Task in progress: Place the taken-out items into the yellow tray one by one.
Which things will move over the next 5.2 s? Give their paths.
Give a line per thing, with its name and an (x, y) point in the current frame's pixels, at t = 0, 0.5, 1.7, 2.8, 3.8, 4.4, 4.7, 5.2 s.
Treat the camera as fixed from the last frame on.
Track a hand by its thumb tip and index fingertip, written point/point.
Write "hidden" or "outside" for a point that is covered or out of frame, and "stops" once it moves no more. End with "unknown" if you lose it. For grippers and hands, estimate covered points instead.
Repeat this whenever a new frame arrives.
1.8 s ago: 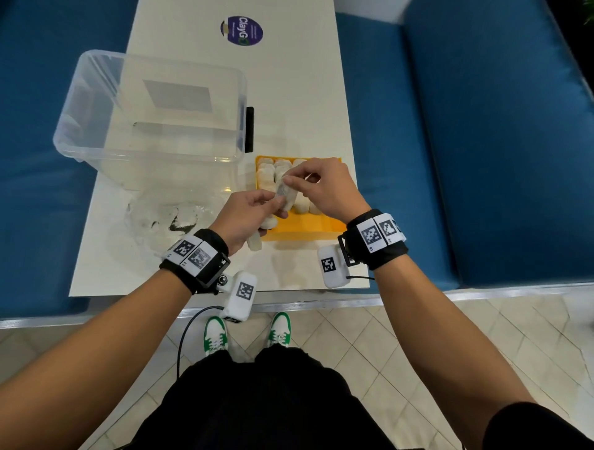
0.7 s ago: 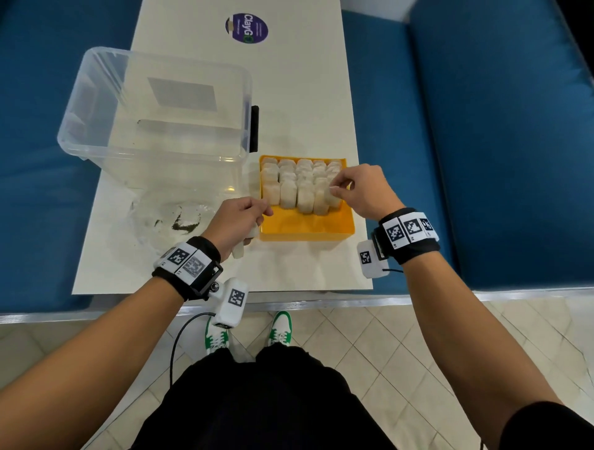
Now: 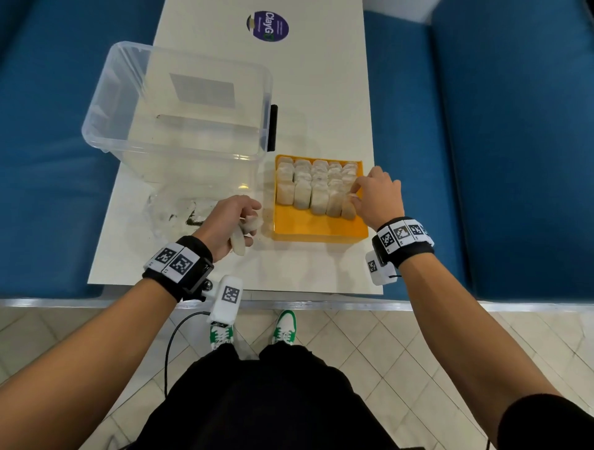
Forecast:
white tea bag: (251, 224) (252, 224) (257, 208) (252, 199) (257, 196) (295, 206) (287, 203) (286, 200)
white tea bag: (238, 241) (238, 237) (223, 244) (220, 247) (220, 249) (219, 249) (214, 248) (216, 245)
left hand: (251, 213)/(259, 210) (246, 215)/(257, 212) (253, 199)/(258, 201) (252, 211)/(254, 198) (257, 208)/(257, 208) (236, 209)/(245, 211) (231, 208)/(240, 209) (230, 207)/(239, 207)
right hand: (354, 195)/(354, 190) (261, 221)/(258, 210) (262, 192)/(260, 190) (249, 186)/(245, 182) (261, 184)/(259, 182) (297, 198)/(295, 195) (289, 194)/(287, 194) (291, 188)/(288, 185)

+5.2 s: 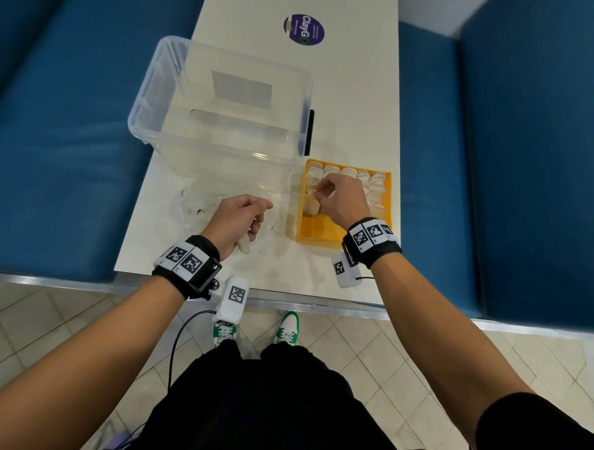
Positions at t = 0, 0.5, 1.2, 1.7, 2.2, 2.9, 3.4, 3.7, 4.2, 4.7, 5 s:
white tea bag: hidden hidden (283, 205) (266, 206) (297, 193) (296, 200) (325, 197) (328, 217) (328, 208) stops
white tea bag: (244, 244) (265, 222) (268, 215) (256, 211) (261, 221) (269, 228) (278, 242) (266, 246) (271, 232) (289, 220) (289, 217)
left hand: (262, 208)/(270, 209) (255, 217)/(265, 200) (269, 208)/(278, 204) (263, 194)/(271, 195) (262, 200)/(278, 203) (286, 206)/(297, 199) (309, 209)/(310, 212) (286, 216)/(292, 219) (276, 218)/(290, 211) (281, 223)/(290, 209) (283, 213)/(289, 210)
right hand: (319, 193)/(317, 190) (288, 195)/(290, 190) (279, 206)/(283, 193) (274, 202)/(277, 199) (297, 180)/(295, 168) (308, 186)/(306, 187) (335, 185)/(334, 185) (331, 211)/(330, 212) (333, 196)/(332, 196) (339, 178)/(334, 176) (292, 228)/(288, 211)

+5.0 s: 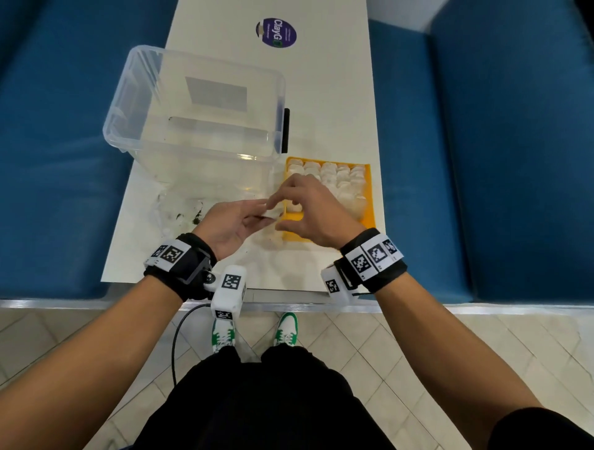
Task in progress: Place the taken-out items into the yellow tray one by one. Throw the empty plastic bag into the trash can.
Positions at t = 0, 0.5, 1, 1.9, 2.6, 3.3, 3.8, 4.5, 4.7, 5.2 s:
white tea bag: (272, 214) (261, 218) (268, 213) (296, 214) (294, 205) stops
clear plastic bag: (189, 211) (189, 211) (189, 211) (189, 211) (189, 211) (189, 211) (177, 234) (169, 232) (161, 235) (182, 232)
left hand: (265, 210)/(272, 208) (259, 227)/(266, 223) (266, 220)/(269, 225) (271, 229)/(276, 227) (247, 216)/(254, 217) (179, 211)/(163, 193) (161, 212)/(160, 204) (132, 223)/(136, 215) (131, 226)/(146, 219) (178, 235)/(179, 214)
right hand: (275, 224)/(270, 208) (266, 202)/(265, 203) (276, 201)/(272, 199) (296, 206)/(295, 206) (301, 192)/(299, 192) (240, 209)/(257, 190) (227, 211)/(231, 202) (240, 225)/(241, 215) (210, 224)/(217, 209) (218, 222)/(222, 208)

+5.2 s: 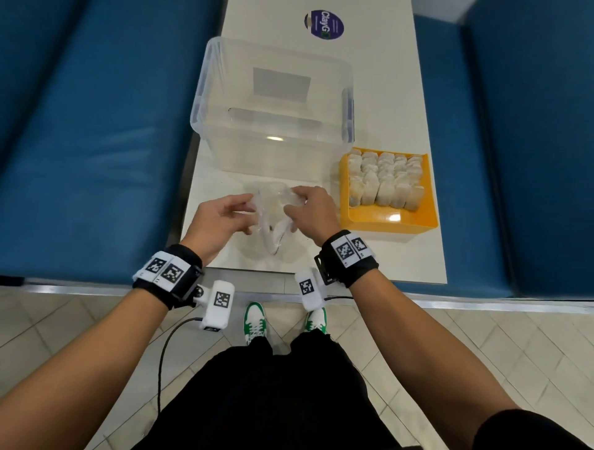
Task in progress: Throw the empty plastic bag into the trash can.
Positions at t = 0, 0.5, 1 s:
clear plastic bag: (273, 215) (250, 220) (236, 217)
left hand: (254, 220)/(253, 200) (243, 207)/(247, 209) (221, 196)/(247, 197)
right hand: (287, 208)/(288, 195) (243, 246)/(250, 188) (249, 203)/(247, 195)

